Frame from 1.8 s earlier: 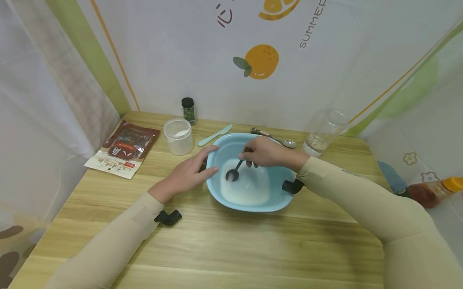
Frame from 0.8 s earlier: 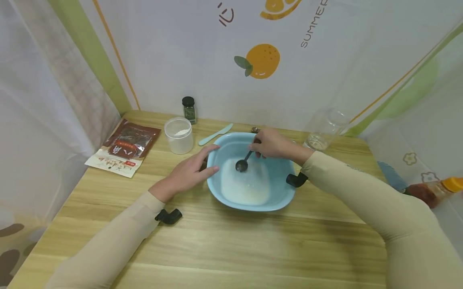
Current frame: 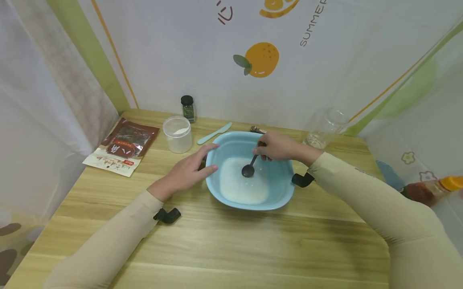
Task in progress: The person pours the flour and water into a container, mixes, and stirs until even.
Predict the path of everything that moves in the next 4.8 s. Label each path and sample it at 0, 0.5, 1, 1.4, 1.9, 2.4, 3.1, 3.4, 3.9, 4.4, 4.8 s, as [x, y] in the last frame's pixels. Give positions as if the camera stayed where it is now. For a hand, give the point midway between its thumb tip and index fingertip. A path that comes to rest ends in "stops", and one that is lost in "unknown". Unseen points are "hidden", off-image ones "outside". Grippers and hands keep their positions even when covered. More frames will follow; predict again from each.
dark spoon: [253, 161] [255, 159] [259, 164] [253, 178] [250, 173] [245, 167] [243, 172] [260, 160] [264, 164] [262, 171] [262, 174]
right hand: [255, 157] [258, 154] [261, 159] [255, 169] [252, 164] [248, 156] [246, 163] [261, 155] [265, 157] [263, 162] [264, 164]

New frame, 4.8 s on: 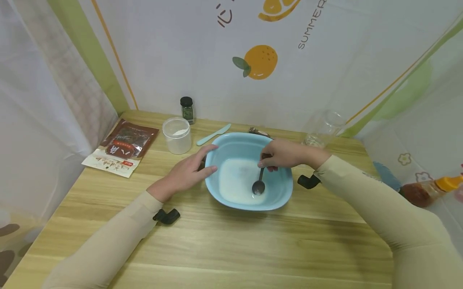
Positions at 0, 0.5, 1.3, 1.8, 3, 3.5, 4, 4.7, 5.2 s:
dark spoon: [261, 175] [265, 180] [265, 177] [248, 155] [261, 155] [255, 184] [241, 157] [242, 175] [245, 174]
right hand: [262, 165] [265, 171] [264, 170] [249, 153] [262, 152] [252, 178] [242, 154] [243, 166] [248, 167]

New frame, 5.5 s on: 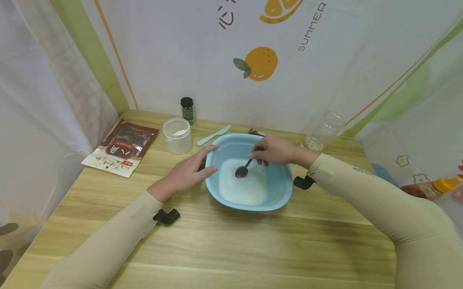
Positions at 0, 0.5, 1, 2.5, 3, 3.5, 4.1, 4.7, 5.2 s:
dark spoon: [248, 163] [253, 160] [257, 154] [257, 180] [258, 153] [251, 178] [248, 164] [248, 152] [240, 163]
right hand: [251, 159] [256, 157] [259, 151] [259, 172] [261, 151] [252, 171] [250, 160] [251, 150] [242, 158]

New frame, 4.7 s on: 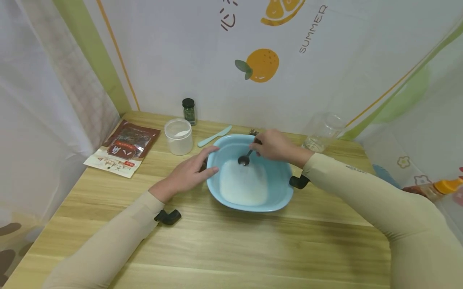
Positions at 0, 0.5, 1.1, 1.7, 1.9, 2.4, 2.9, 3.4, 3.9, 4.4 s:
dark spoon: [250, 153] [242, 164] [233, 174] [231, 177] [233, 161] [261, 165] [257, 159] [251, 180] [237, 171] [237, 159]
right hand: [252, 151] [243, 159] [235, 168] [232, 172] [235, 157] [259, 162] [257, 157] [251, 174] [239, 167] [238, 159]

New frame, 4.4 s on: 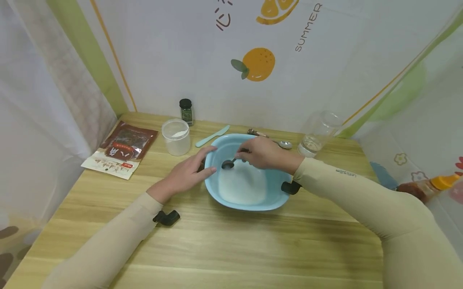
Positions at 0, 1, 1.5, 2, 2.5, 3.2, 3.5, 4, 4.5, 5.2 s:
dark spoon: [234, 159] [260, 159] [244, 183] [259, 163] [241, 155] [254, 180] [250, 163] [247, 171] [248, 176] [257, 166]
right hand: [236, 158] [259, 157] [244, 176] [258, 157] [241, 153] [253, 173] [251, 161] [248, 166] [250, 169] [257, 162]

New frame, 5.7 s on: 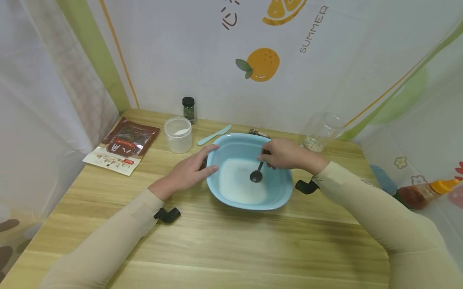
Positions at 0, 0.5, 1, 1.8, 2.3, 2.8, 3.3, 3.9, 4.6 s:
dark spoon: [260, 166] [258, 167] [253, 163] [246, 179] [255, 174] [258, 166] [254, 158] [248, 175] [257, 161]
right hand: [260, 164] [259, 163] [254, 159] [248, 172] [255, 168] [257, 162] [255, 154] [248, 171] [256, 158]

